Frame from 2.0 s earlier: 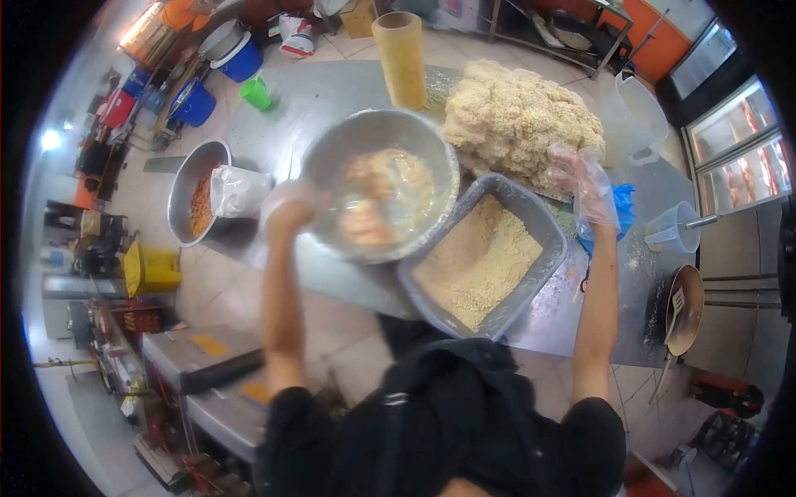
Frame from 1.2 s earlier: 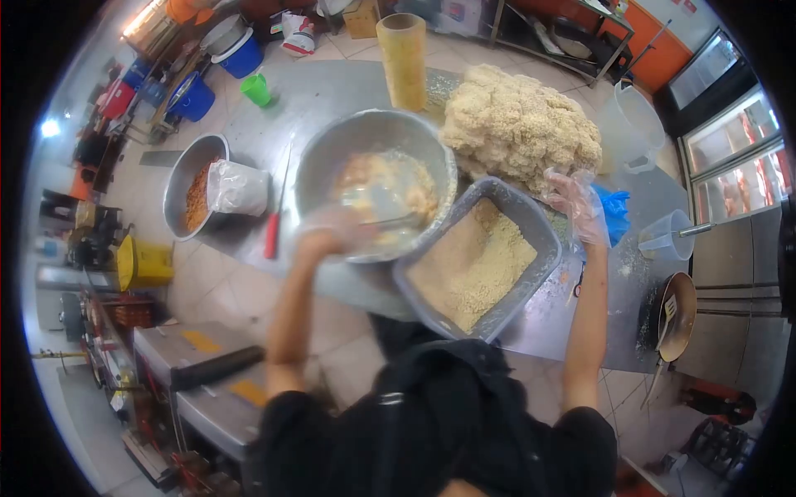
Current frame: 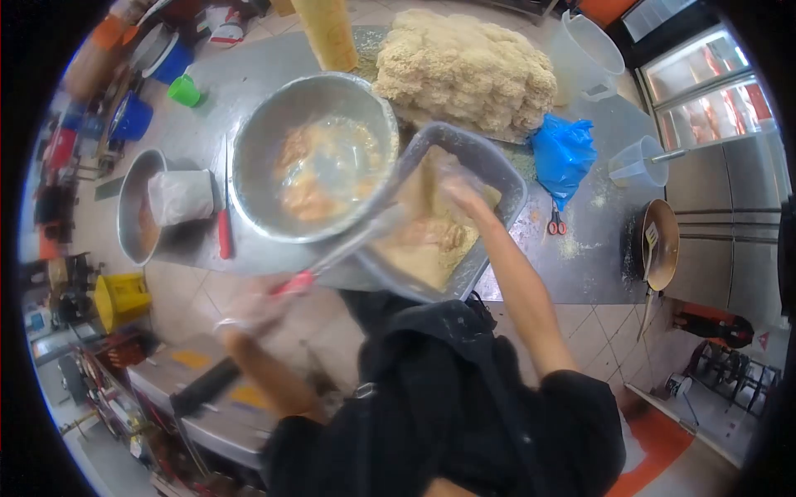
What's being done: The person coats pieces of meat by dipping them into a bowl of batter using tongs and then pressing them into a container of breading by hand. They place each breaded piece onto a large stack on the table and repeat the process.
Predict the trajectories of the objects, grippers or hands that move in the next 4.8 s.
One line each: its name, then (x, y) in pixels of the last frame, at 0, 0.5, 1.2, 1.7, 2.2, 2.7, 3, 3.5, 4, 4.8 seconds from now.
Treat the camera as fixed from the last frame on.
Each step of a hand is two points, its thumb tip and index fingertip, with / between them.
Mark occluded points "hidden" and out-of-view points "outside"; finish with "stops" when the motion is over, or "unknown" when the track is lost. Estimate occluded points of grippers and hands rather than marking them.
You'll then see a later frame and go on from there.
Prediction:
metal tongs with red handle: (336, 256) (320, 265) (318, 264) (312, 265) (312, 262) (307, 271) (310, 261) stops
piece of meat: (432, 234) hidden hidden hidden hidden hidden (460, 235) (414, 215) hidden hidden
left hand: (302, 287)/(293, 291) (286, 304)/(284, 304) (286, 301)/(287, 306) (283, 306)/(283, 311) (285, 305)/(288, 308) (286, 311)/(288, 315) (289, 302)/(291, 301) (289, 299)/(290, 301) (290, 296)/(289, 296) (284, 300)/(285, 304)
right hand: (435, 179)/(434, 167) (414, 177)/(415, 192) (409, 208)/(422, 189) (384, 211)/(382, 212) (377, 222)/(390, 219) (409, 202)/(423, 184) (445, 239)/(457, 218) (405, 211)/(429, 203) (407, 231)/(406, 237) (409, 189)/(421, 175)

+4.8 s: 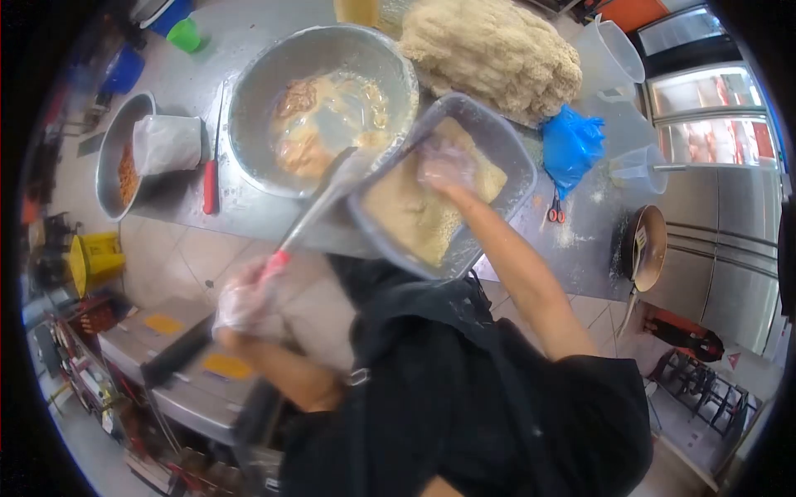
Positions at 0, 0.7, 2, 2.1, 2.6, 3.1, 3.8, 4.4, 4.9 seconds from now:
metal tongs with red handle: (308, 216) (313, 208) (260, 167) (251, 168) (262, 130) (244, 114) (345, 200) (318, 252) (324, 234)
piece of meat: hidden (487, 148) outside outside outside outside hidden hidden hidden
piece of meat: (297, 97) (297, 97) (297, 97) (297, 97) (295, 96) (316, 71) (425, 222) hidden hidden
left hand: (278, 261)/(276, 266) (280, 253)/(277, 256) (250, 188)/(244, 208) (250, 181)/(241, 206) (262, 119)/(248, 134) (213, 136)/(208, 172) (318, 224)/(308, 233) (289, 279)/(294, 289) (300, 277)/(296, 275)
right hand: (418, 155)/(430, 143) (473, 161)/(477, 147) outside outside outside (519, 2)/outside (466, 167)/(464, 163) (415, 163)/(412, 165) (412, 158)/(405, 165)

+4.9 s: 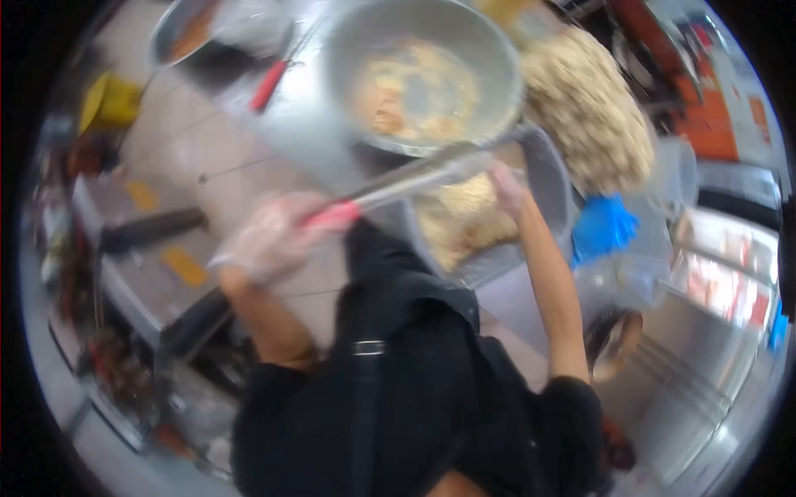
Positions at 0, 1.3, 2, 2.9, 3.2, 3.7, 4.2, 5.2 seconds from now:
metal tongs with red handle: (392, 189) (371, 166) (380, 161) (375, 156) (380, 153) (385, 143) (363, 98) (350, 60)
piece of meat: hidden hidden hidden (507, 205) (587, 159) (612, 100) (609, 70) hidden
piece of meat: hidden (397, 87) (397, 87) (397, 87) (397, 87) (397, 87) (397, 87) (398, 69)
left hand: (349, 218)/(335, 213) (322, 196)/(312, 193) (332, 191)/(319, 193) (321, 186)/(311, 189) (318, 183)/(313, 180) (341, 166)/(326, 168) (351, 112)/(323, 125) (333, 58)/(300, 71)
right hand: (480, 165)/(467, 167) (440, 177)/(444, 183) (488, 159)/(503, 155) (500, 214)/(510, 194) (598, 161)/(604, 144) (613, 83)/(616, 87) (630, 81)/(631, 70) (667, 102)/(651, 96)

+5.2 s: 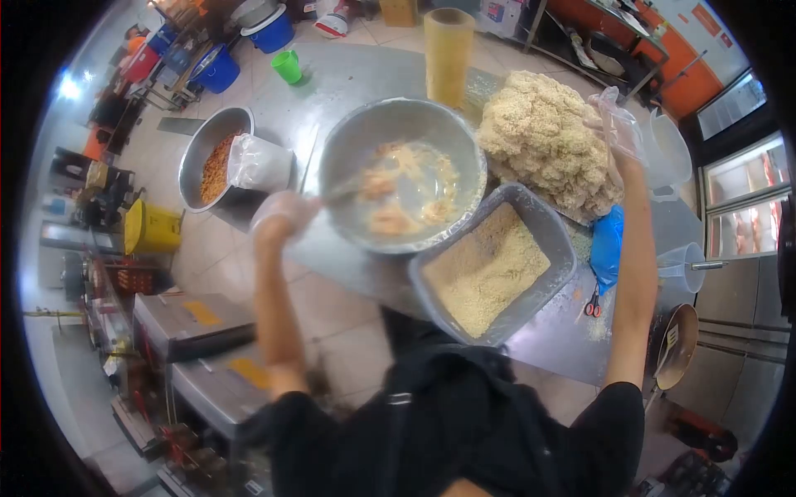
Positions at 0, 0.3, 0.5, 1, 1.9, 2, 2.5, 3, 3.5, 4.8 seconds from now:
metal tongs with red handle: (333, 195) (342, 201) (345, 199) (334, 192) (335, 180) (356, 193) (420, 196) (431, 243) (408, 267) (378, 272)
piece of meat: (376, 186) (376, 181) (377, 178) (388, 192) (367, 166) (378, 175) (450, 182) (497, 222) (488, 295) hidden
left hand: (319, 199)/(301, 213) (332, 206)/(312, 216) (341, 207)/(321, 212) (318, 199)/(291, 216) (328, 178)/(311, 194) (356, 184)/(337, 195) (411, 197)/(386, 206) (367, 250)/(361, 264) (365, 282)/(348, 291) (335, 299)/(331, 303)
right hand: (602, 96)/(591, 97) (591, 110)/(584, 111) (591, 115)/(584, 112) (588, 118)/(577, 116) (575, 132)/(569, 127) (573, 131)/(567, 127) (578, 138)/(569, 133) (611, 150)/(590, 147) (508, 243)/(510, 245) (438, 308)/(439, 309)

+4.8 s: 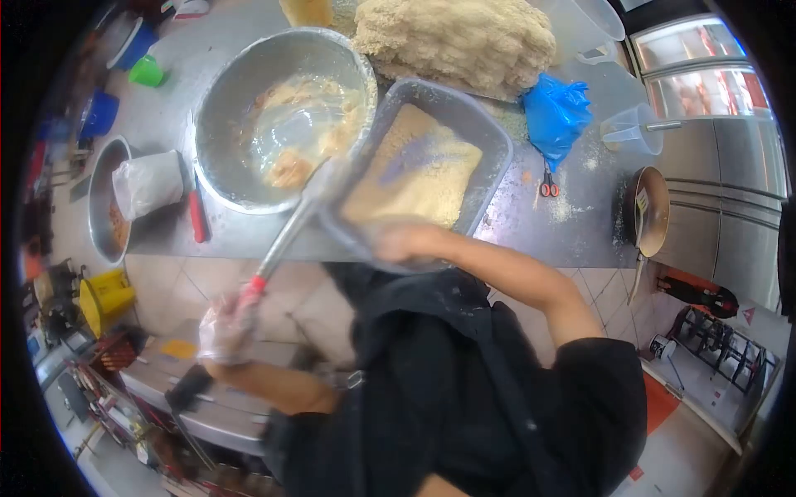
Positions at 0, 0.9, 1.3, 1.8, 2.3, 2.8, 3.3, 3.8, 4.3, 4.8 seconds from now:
metal tongs with red handle: (286, 236) (291, 241) (287, 248) (280, 254) (283, 239) (294, 236) (282, 243) (286, 241) (289, 230) (292, 218)
piece of meat: hidden hidden hidden (423, 190) (415, 168) hidden hidden hidden (416, 181) outside
left hand: (253, 288)/(255, 292) (264, 295)/(269, 294) (264, 300)/(270, 301) (259, 307)/(267, 304) (259, 296)/(266, 297) (267, 290)/(271, 290) (259, 296)/(264, 298) (260, 292)/(261, 289) (259, 285)/(267, 291) (263, 275)/(270, 282)
right hand: (374, 243)/(377, 242) (377, 182)/(392, 165) (384, 190)/(392, 164) (396, 194)/(405, 175) (422, 192)/(419, 174) (385, 210)/(380, 205) (414, 150)/(409, 145) (384, 159)/(395, 135) (433, 184)/(426, 163) outside

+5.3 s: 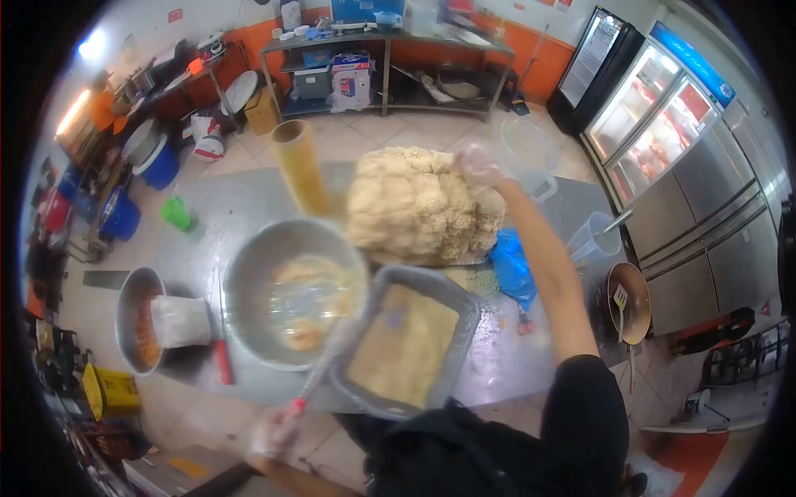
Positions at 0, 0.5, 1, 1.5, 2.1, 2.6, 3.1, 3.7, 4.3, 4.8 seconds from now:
metal tongs with red handle: (320, 367) (268, 362) (280, 348) (279, 340) (285, 329) (259, 307) (295, 293) (285, 357) (240, 365) (341, 399)
piece of meat: (458, 184) (438, 181) hidden hidden hidden hidden hidden hidden hidden hidden
piece of meat: (302, 334) (302, 334) (309, 335) (329, 301) (328, 302) (284, 279) (332, 278) (330, 321) (278, 311) (412, 375)
left hand: (294, 406)/(300, 412) (267, 376)/(260, 392) (267, 354)/(258, 371) (264, 359)/(255, 379) (273, 334)/(261, 335) (252, 304)/(244, 311) (282, 302)/(270, 309) (265, 365)/(253, 377) (219, 395)/(212, 407) (319, 422)/(305, 422)
right hand: (450, 158)/(450, 160) (440, 164)/(434, 162) (469, 182)/(460, 171) (460, 189)/(448, 184) (462, 200)/(449, 194) (457, 211)/(448, 204) (464, 212)/(455, 203) (457, 215)/(445, 213) (464, 247)/(450, 240) (426, 311)/(425, 309)

